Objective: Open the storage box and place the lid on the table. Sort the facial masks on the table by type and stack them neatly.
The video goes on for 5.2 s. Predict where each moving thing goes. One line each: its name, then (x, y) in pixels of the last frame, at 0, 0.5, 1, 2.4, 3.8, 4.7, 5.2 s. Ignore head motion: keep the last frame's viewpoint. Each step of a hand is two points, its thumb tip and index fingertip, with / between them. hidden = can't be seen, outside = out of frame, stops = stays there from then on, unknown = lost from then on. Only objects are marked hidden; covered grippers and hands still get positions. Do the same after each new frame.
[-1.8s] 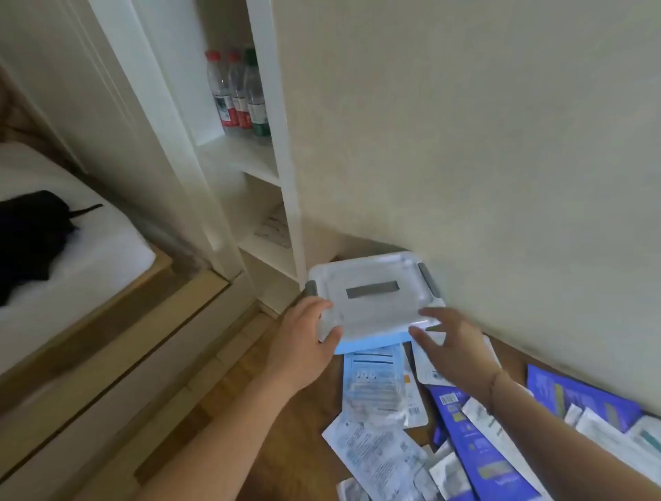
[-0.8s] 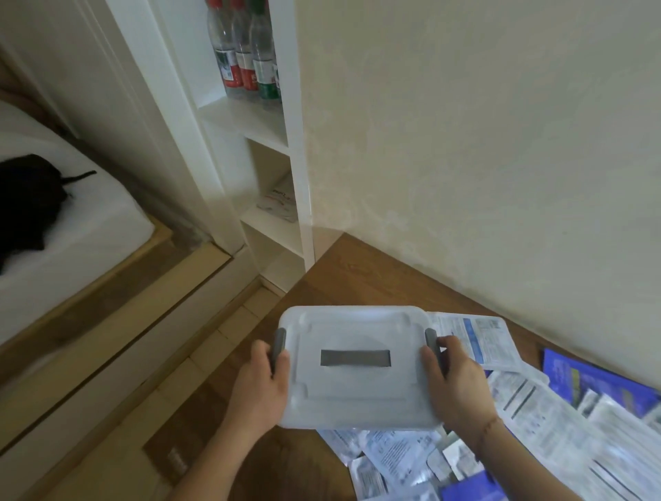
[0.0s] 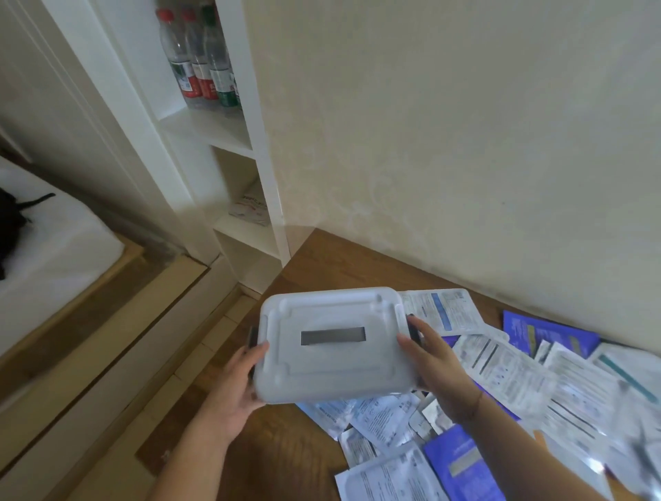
white box lid with grey handle: (334, 341) (610, 459) outside outside outside stops
left hand: (272, 346)/(276, 335) (573, 430)/(514, 360) outside outside outside outside outside/(463, 483)
right hand: (401, 330)/(401, 315) outside outside outside unknown

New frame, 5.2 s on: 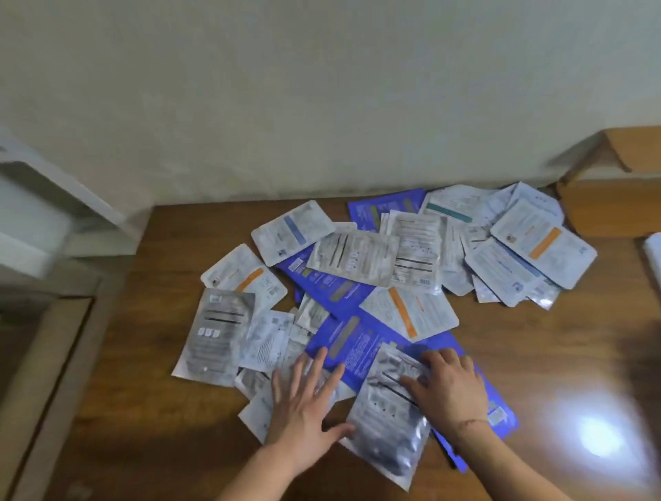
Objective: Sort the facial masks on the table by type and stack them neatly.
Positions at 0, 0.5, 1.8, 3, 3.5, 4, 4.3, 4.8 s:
silver mask packet with bottle picture: (390, 413) (402, 399) (393, 463) (362, 472) (359, 444) stops
silver mask packet with bottle picture: (217, 336) (217, 336) (217, 336) (217, 336) (217, 336) (189, 386) (194, 440) (211, 474)
purple mask packet: (477, 403) (459, 422) (483, 423) stops
purple mask packet: (356, 346) (348, 326) (338, 325) stops
white mask packet with dense print: (266, 341) (254, 309) (266, 336) stops
left hand: (356, 420)/(339, 359) (316, 353)/(319, 319) outside/(387, 462) (360, 457)/(361, 400) unknown
right hand: (399, 373)/(418, 360) (428, 357)/(440, 360) (422, 425)/(423, 434) (369, 488)/(379, 429) unknown

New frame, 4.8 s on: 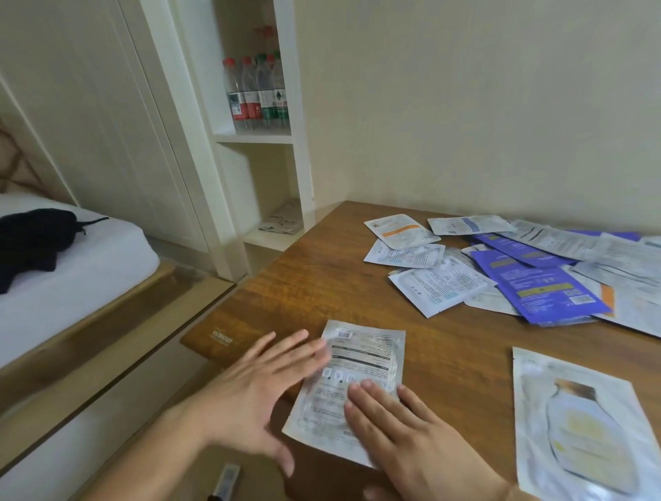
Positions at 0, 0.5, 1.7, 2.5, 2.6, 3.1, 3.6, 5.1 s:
silver mask packet with bottle picture: (346, 387) (385, 331) (566, 438) (536, 415) (536, 415) (536, 415) (536, 415) hidden
silver mask packet with bottle picture: (628, 263) (628, 263) (628, 263) (628, 263) (622, 269) (636, 307) (626, 321) (518, 417)
left hand: (303, 474)/(329, 345) (371, 370)/(369, 341) outside (640, 319)/(631, 284) (640, 326)/(627, 290) (655, 345)/outside outside (631, 423)/(605, 359)
right hand: (361, 464)/(354, 420) (414, 266)/(406, 287) (602, 413)/(588, 383) (648, 303)/(658, 282) (644, 294)/(657, 277) outside outside outside/(644, 402)

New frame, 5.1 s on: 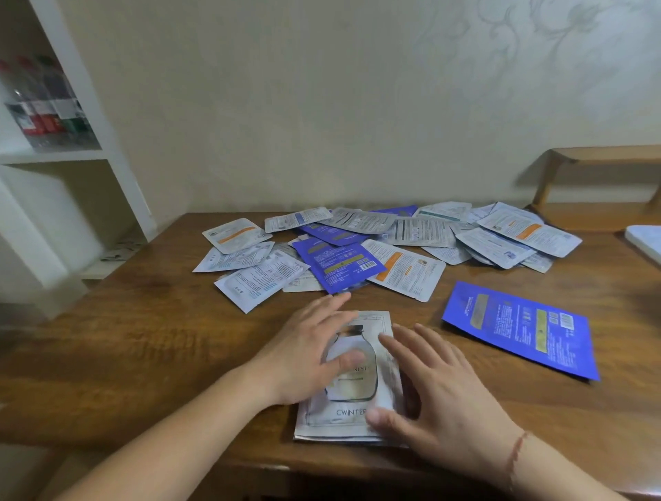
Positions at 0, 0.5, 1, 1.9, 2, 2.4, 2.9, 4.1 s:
silver mask packet with bottle picture: hidden hidden hidden hidden hidden (511, 239) (453, 258) (478, 257)
silver mask packet with black lines: (418, 231) (418, 231) (418, 231) (418, 231) (418, 231) (418, 231) (415, 235) (412, 248)
white mask packet with orange stripe: (529, 230) (529, 230) (529, 230) (529, 230) (529, 230) (586, 255) (617, 275) (617, 275)
white mask packet with blue stripe: (495, 247) (495, 247) (495, 247) (491, 246) (491, 247) (548, 275) hidden (589, 301)
white mask packet with orange stripe: (403, 270) (403, 270) (403, 270) (403, 270) (403, 270) (403, 270) (411, 283) hidden
left hand: (365, 352)/(362, 308) (319, 304)/(317, 294) (286, 310)/(301, 319) (428, 283)/(433, 272) (462, 282)/(462, 270) (517, 275)/(508, 238) (438, 273)/(437, 257) (448, 271)/(461, 242)
right hand: (364, 407)/(374, 333) (396, 373)/(411, 314) (384, 399)/(402, 314) (518, 265)/(517, 252) (518, 261)/(519, 254) (592, 288)/(577, 286) (488, 254)/(499, 246) (532, 245)/(504, 250)

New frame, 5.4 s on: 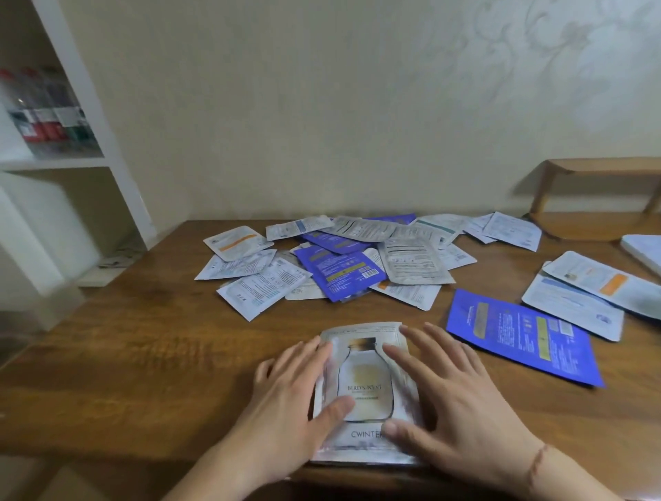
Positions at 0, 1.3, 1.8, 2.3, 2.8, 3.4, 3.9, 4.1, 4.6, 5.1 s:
silver mask packet with bottle picture: (364, 390) (301, 387) (300, 371) (300, 371) (300, 371) (300, 371) (300, 371) hidden hidden hidden
silver mask packet with bottle picture: hidden hidden hidden (327, 266) (320, 282) (392, 269) (301, 336) (286, 375) (284, 381) (291, 374)
silver mask packet with black lines: (415, 260) (415, 260) (415, 260) (472, 258) stops
purple mask packet: (339, 271) (339, 271) (341, 268) (406, 258) (417, 266) stops
white mask packet with orange stripe: hidden hidden hidden (288, 266) (270, 279) (276, 272) stops
white mask packet with dense print: (262, 287) (262, 287) (249, 289) (225, 296) (184, 301) (193, 307) stops
left hand: (351, 394)/(333, 332) (266, 458)/(259, 360) (304, 295)/(305, 271) (304, 293)/(304, 265) (251, 302)/(252, 271) (350, 260)/(351, 262) (280, 291)/(271, 266) (272, 326)/(267, 306) (314, 370)/(314, 315) (322, 369)/(315, 315)
right hand: (380, 422)/(379, 349) (290, 422)/(318, 374) (332, 297)/(328, 274) (377, 274)/(390, 262) (328, 297)/(333, 292) (425, 291)/(415, 289) (341, 374)/(339, 352) (314, 407)/(309, 377) (294, 424)/(322, 349) (327, 303)/(335, 279)

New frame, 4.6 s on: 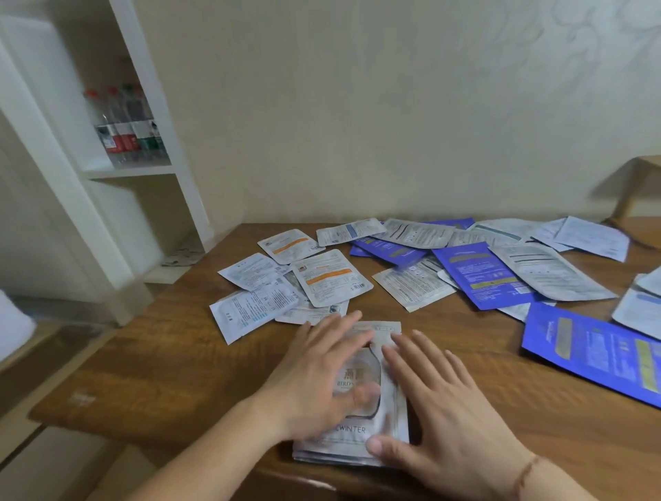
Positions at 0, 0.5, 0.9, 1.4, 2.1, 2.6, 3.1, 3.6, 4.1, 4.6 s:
silver mask packet with bottle picture: (415, 283) (414, 284) (482, 396) (553, 474) (493, 333) (358, 383) (358, 388) (360, 388) (372, 370) (372, 370)
white mask packet with orange stripe: (330, 277) (330, 277) (330, 277) (330, 277) (330, 277) (330, 277) (330, 277) (330, 277) (330, 277) (351, 263)
white mask packet with dense print: (254, 308) (254, 308) (254, 308) (254, 308) (254, 308) (254, 308) (254, 308) (254, 308) (245, 309) (204, 313)
white mask packet with teal stripe: (313, 311) (313, 311) (313, 311) (313, 311) (313, 311) (313, 311) (313, 311) (313, 311) (313, 311) (332, 286)
left hand: (382, 381)/(377, 323) (390, 381)/(379, 323) (472, 469)/(459, 400) outside/(578, 440) (506, 393)/(465, 331) (343, 439)/(323, 403) (359, 475)/(300, 356) (324, 395)/(302, 343) (308, 310)/(304, 284) (267, 309)/(255, 285)
right hand: (364, 436)/(385, 359) (389, 310)/(394, 285) outside/(517, 457) outside (508, 270)/(504, 256) (367, 321)/(365, 308) (350, 393)/(346, 330) (384, 407)/(406, 324) (348, 275)/(343, 277) (350, 279)/(343, 262)

